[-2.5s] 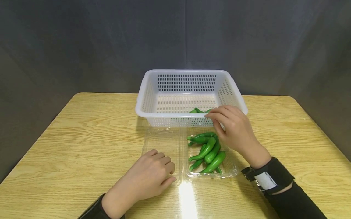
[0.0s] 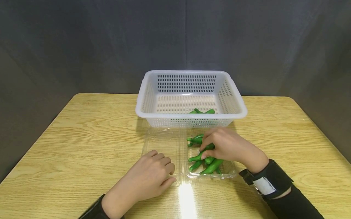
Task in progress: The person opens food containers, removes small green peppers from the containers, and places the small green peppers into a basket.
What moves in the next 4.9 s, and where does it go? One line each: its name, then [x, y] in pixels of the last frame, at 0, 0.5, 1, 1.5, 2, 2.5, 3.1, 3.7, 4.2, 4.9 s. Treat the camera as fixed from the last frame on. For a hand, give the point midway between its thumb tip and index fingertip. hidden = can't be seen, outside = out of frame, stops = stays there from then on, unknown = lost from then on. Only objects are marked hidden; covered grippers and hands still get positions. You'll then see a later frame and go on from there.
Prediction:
pair of small green peppers: [203, 154] [203, 153] [203, 151] [205, 151] [205, 149] [206, 147] [206, 147] [209, 145] [212, 142] [214, 132]
right hand: [200, 153] [200, 151] [200, 148] [202, 149] [203, 148] [203, 147] [204, 148] [208, 145] [209, 141] [209, 132]

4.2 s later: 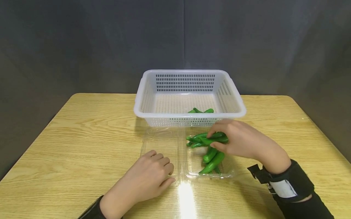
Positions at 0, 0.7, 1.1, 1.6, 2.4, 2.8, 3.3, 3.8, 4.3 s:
pair of small green peppers: [212, 141] [214, 132] [215, 117] [218, 109] [219, 109] [218, 110] [216, 110] [214, 109] [204, 109]
right hand: [209, 140] [208, 132] [211, 115] [216, 107] [217, 110] [217, 111] [217, 111] [218, 110] [214, 113]

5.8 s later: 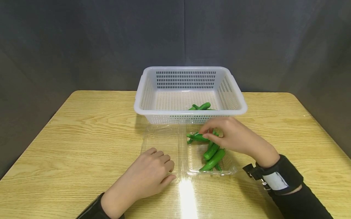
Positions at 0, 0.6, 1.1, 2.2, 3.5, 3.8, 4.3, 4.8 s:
curved green pepper: [212, 150] [212, 150] [212, 149] [211, 150] [206, 144] [205, 141] [204, 136] [206, 126]
right hand: [202, 135] [203, 146] [205, 149] [203, 152] [197, 147] [197, 144] [195, 137] [197, 128]

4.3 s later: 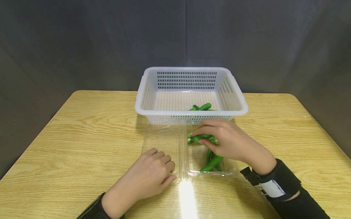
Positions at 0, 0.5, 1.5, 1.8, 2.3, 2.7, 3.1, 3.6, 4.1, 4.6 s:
curved green pepper: [205, 136] [207, 127] [217, 109] [220, 108] [224, 108] [225, 107] [224, 107] [210, 108] stops
right hand: [196, 137] [198, 128] [208, 112] [210, 110] [215, 108] [217, 108] [218, 108] [218, 108] [212, 107] [204, 121]

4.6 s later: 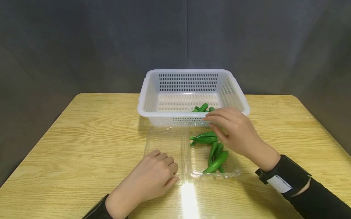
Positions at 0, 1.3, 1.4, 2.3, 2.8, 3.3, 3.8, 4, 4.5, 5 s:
plump green pepper: [218, 162] [218, 162] [216, 165] [216, 164] [215, 164] [214, 158] [214, 150] [214, 146] [212, 134] [211, 126]
right hand: [206, 122] [211, 157] [212, 158] [215, 162] [215, 162] [214, 155] [216, 147] [216, 144] [215, 133] [214, 125]

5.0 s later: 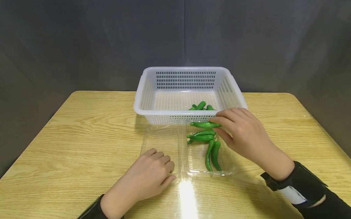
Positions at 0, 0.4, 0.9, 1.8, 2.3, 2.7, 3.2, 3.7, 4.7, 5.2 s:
plump green pepper: [207, 125] [208, 118] [209, 114] [211, 106] [213, 106] [214, 106] [223, 109] [209, 107] stops
right hand: [211, 124] [212, 118] [212, 114] [213, 107] [214, 107] [216, 107] [220, 106] [221, 107] [211, 125] [207, 143]

